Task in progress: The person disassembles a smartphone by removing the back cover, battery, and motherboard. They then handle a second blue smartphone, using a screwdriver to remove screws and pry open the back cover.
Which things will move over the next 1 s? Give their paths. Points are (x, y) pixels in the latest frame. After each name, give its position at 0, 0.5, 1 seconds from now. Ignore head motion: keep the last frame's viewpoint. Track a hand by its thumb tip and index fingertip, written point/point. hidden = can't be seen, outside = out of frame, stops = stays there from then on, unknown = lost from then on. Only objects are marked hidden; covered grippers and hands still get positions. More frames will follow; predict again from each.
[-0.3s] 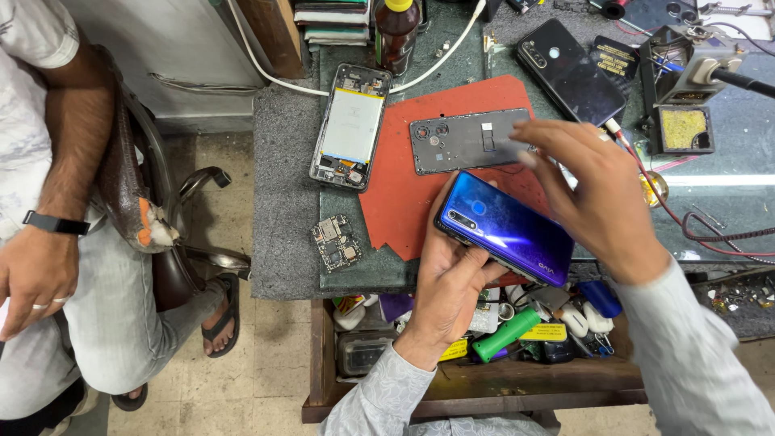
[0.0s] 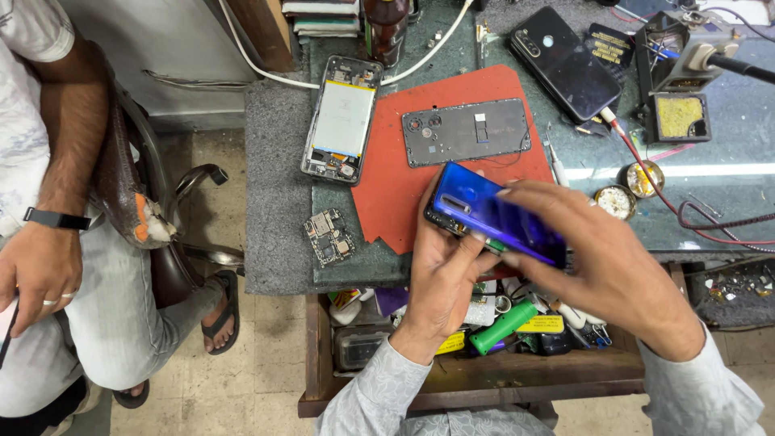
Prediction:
blue phone back cover: (498, 216) (526, 187) (517, 177)
right hand: (514, 264)/(511, 194) (546, 206)/(539, 175) (534, 182)/(558, 151)

